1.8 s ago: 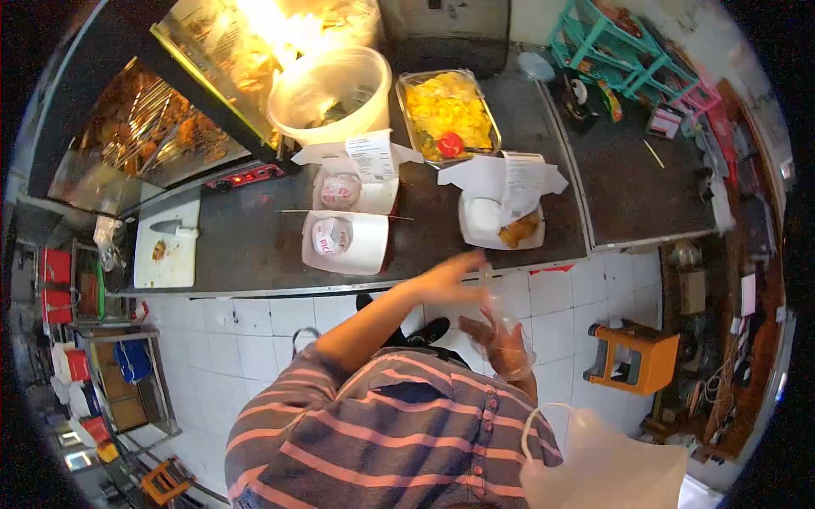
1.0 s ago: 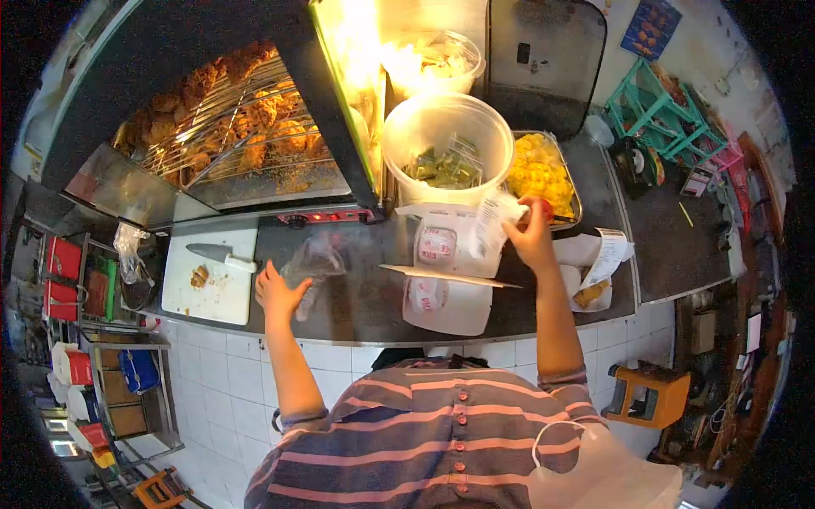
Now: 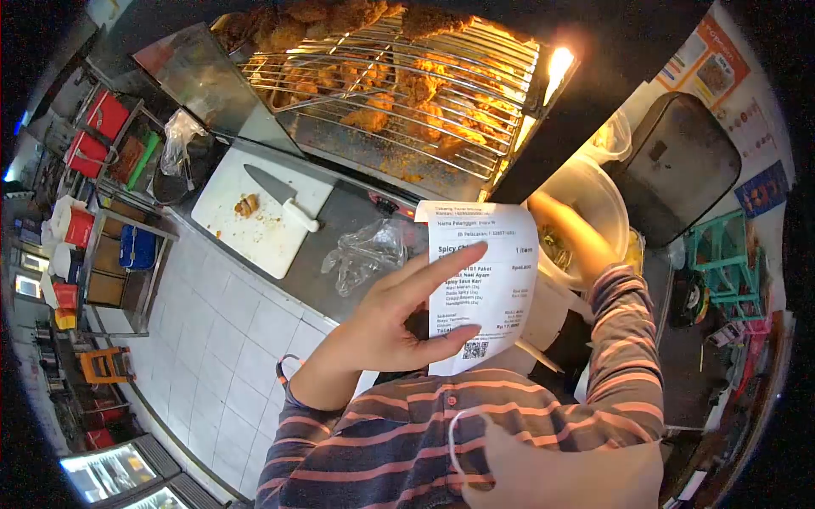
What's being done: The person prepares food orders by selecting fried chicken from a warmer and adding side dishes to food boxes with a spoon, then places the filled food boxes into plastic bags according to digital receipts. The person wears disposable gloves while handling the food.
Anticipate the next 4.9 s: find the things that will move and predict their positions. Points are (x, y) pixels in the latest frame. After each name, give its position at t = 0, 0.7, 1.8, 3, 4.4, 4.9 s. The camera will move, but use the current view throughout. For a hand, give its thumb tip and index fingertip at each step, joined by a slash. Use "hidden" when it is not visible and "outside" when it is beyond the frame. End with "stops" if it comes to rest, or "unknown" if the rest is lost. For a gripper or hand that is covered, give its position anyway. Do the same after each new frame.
spicy chicken order receipt: (479, 285) (489, 319) (465, 343) (446, 351) (549, 376) (634, 392)
left hand: (469, 338)/(476, 252) (471, 363)/(496, 288) (447, 394)/(450, 298) (434, 385)/(433, 307) (551, 397)/(561, 361) (641, 398)/(646, 387)
right hand: (523, 220)/(527, 219) (505, 363)/(509, 351) (536, 259)/(537, 250) (553, 280)/(544, 267) (591, 444)/(595, 431) (635, 451)/(643, 439)

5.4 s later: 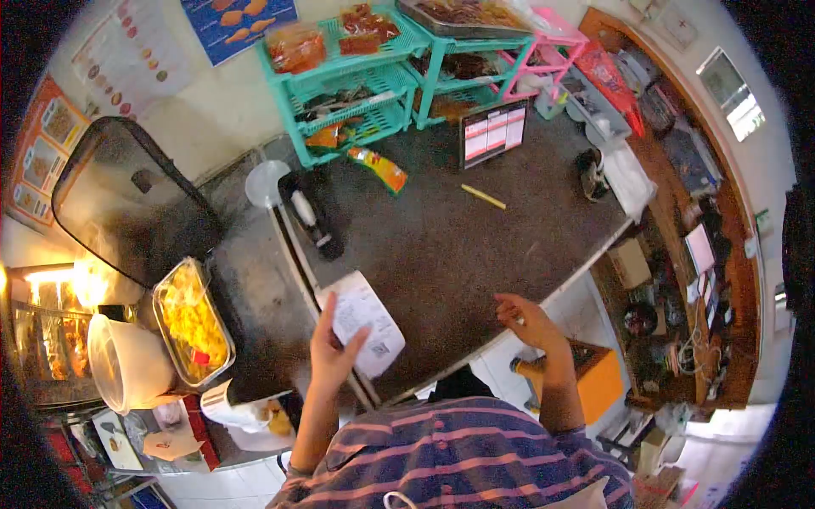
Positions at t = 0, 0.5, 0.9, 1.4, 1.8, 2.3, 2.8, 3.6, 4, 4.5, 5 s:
spicy chicken order receipt: (364, 323) (461, 253) (478, 249) (483, 285) (479, 306) (473, 321) (444, 388) outside outside outside (155, 440)
orange sauce packet: hidden (457, 105) (457, 105) (449, 116) (467, 122) (441, 127) (427, 254) (198, 413) (153, 442) (166, 418) (166, 418)
left hand: (364, 333)/(331, 295) (464, 267)/(422, 253) (488, 256)/(448, 252) (497, 286)/(456, 291) (491, 310)/(449, 315) (489, 322)/(445, 330) (461, 393)/(412, 402) outside outside outside (148, 429)/(136, 412)
right hand: (501, 315)/(498, 295) (481, 100)/(494, 109) (481, 113)/(489, 118) (452, 111)/(450, 107) (464, 115)/(461, 111) (446, 118)/(446, 115) (434, 252)/(435, 244) (144, 429)/(143, 421) (142, 470)/(132, 463) (223, 482)/(211, 477) (345, 420)/(335, 405)

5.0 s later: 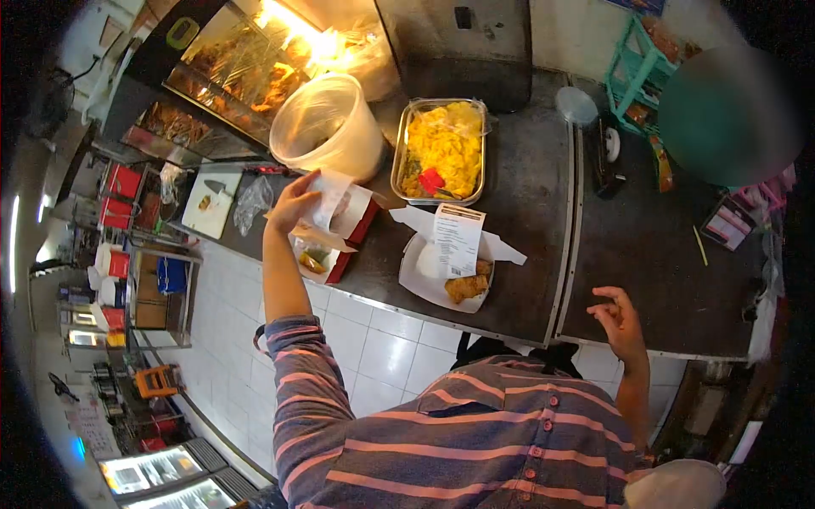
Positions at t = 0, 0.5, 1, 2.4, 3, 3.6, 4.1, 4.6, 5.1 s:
spicy chicken order receipt: (329, 204) (302, 232) stops
katsu order receipt: (456, 241) (456, 241) (449, 270) (248, 178) (236, 183) (293, 171) (392, 182) (474, 117) (477, 136)
small green packet: hidden hidden hidden hidden (332, 149) (404, 245) hidden hidden hidden
left hand: (316, 194)/(315, 172) (297, 208)/(290, 192) (362, 246)/(348, 218) (243, 207)/(229, 162) (229, 213)/(220, 170) (274, 194)/(275, 144) (371, 206)/(377, 144) (462, 145)/(450, 85) (470, 163)/(457, 100)
right hand: (598, 310)/(598, 293) (570, 318)/(570, 300) (466, 281)/(459, 256) (333, 164)/(330, 153) (345, 153)/(345, 150) (407, 247)/(410, 244) (525, 195)/(519, 186) (674, 110)/(677, 108) (681, 99)/(684, 99)

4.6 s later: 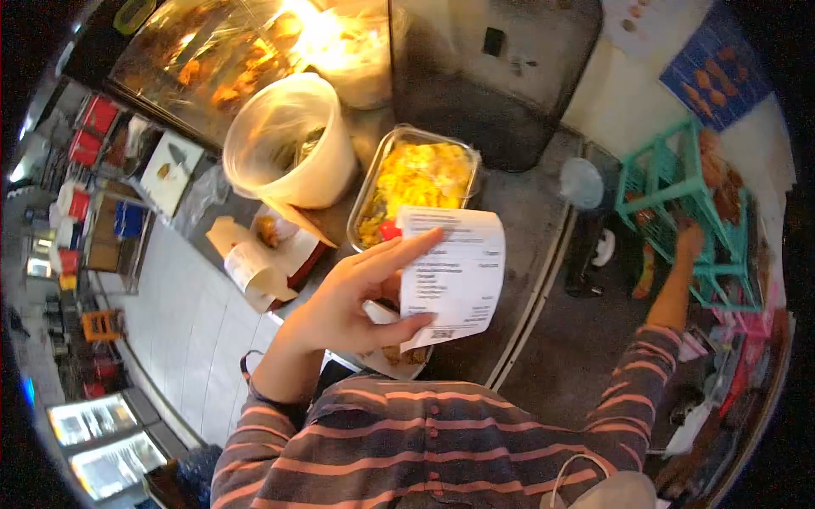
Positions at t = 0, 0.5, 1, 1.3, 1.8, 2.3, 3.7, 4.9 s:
katsu order receipt: (451, 276) (446, 305) (407, 323) (383, 323) (301, 312) (191, 240) (225, 277) (218, 271)
red serving spoon: (390, 230) (390, 230) (390, 230) hidden hidden hidden (407, 207) (378, 229)
dark sauce packet: hidden hidden hidden (597, 298) hidden hidden (416, 338) (416, 338)
left hand: (421, 320)/(434, 231) (423, 343)/(435, 258) (389, 362)/(395, 282) (367, 355)/(371, 280) (293, 352)/(286, 275) (188, 275)/(185, 212) (225, 300)/(212, 247) (215, 291)/(203, 242)
right hand: (683, 222)/(687, 219) (696, 219)/(699, 219) (704, 236)/(702, 232) (598, 340)/(590, 338) (351, 347)/(352, 329) (347, 291)/(355, 287) (378, 238)/(384, 238) (381, 255)/(377, 248)

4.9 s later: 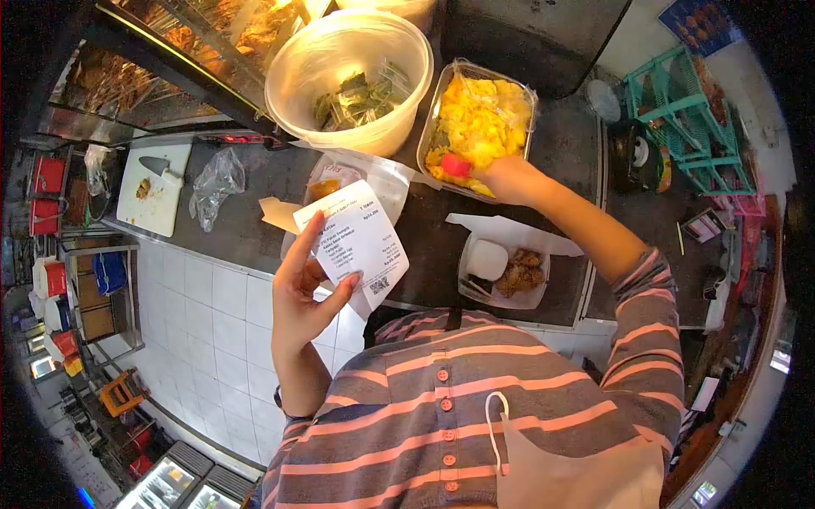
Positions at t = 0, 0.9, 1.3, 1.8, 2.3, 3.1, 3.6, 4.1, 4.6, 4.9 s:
katsu order receipt: (357, 246) (376, 255) (442, 257) (429, 258) (437, 267) (642, 287) (673, 290) (669, 284) (587, 248) (586, 247)
orange Mang Katsu food box: (504, 267) (504, 267) (504, 267) (504, 267) (504, 267) (596, 282) (645, 278) stops
red serving spoon: (456, 165) (570, 210) (515, 289) (555, 251) (454, 163) stops
yellow pen: (680, 238) (680, 238) (680, 238) (680, 238) (680, 238) (680, 238) (680, 238) (678, 244) (640, 270) (622, 257)
scoop of scrambled egg: hidden (565, 214) (510, 293) (509, 298) (509, 298) (598, 301) (640, 292) stops
left hand: (356, 279)/(317, 213) (364, 289)/(328, 220) (419, 288)/(408, 206) (407, 289)/(401, 205) (413, 296)/(406, 215) (628, 301)/(633, 255) (661, 305)/(670, 265) (659, 299)/(668, 257) (577, 268)/(582, 230) (577, 274)/(579, 229)
right hand: (492, 185)/(480, 180) (616, 220)/(605, 219) (545, 320)/(543, 308) (577, 298)/(567, 295) (558, 203)/(567, 191) (620, 292)/(625, 287) (672, 277)/(674, 275) (675, 254)/(679, 250) (629, 278)/(628, 271) (605, 259)/(601, 256)

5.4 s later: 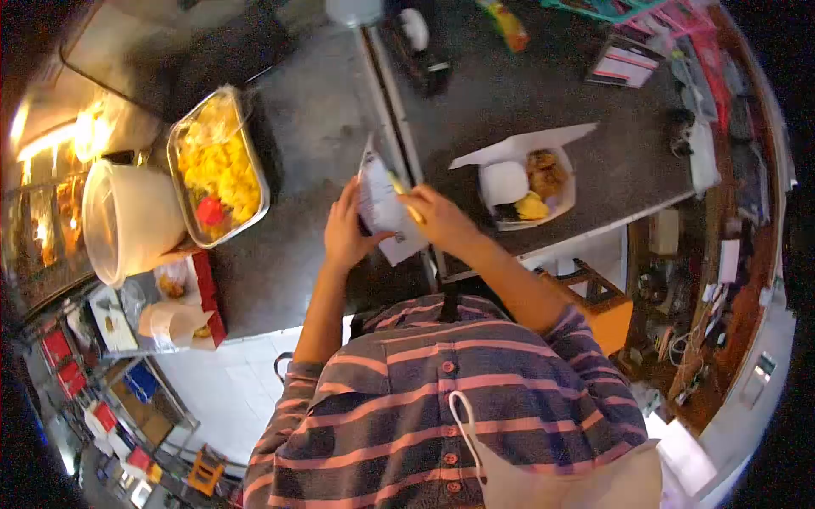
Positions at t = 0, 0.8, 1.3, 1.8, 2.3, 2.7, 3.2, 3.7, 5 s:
katsu order receipt: (385, 204) (442, 158) stops
orange Mang Katsu food box: (527, 186) (535, 182) (535, 190) (535, 186) (536, 201) (532, 197) (559, 202) (627, 167) (649, 155)
yellow pen: (406, 199) (576, 112) stops
left hand: (385, 232)/(359, 185) (455, 173)/(444, 150) (518, 189)/(484, 178) (501, 187)/(494, 191) (518, 214)/(501, 188) (527, 229)/(538, 195) (546, 237)/(568, 213) (627, 198)/(633, 180) (653, 179)/(656, 163)
right hand: (411, 215)/(404, 199) (605, 126)/(609, 100) (558, 190)/(565, 162) (570, 167)/(562, 165) (571, 181)/(570, 162) (558, 226)/(552, 201) (583, 228)/(577, 210) (693, 149)/(697, 149) (667, 175)/(662, 163)

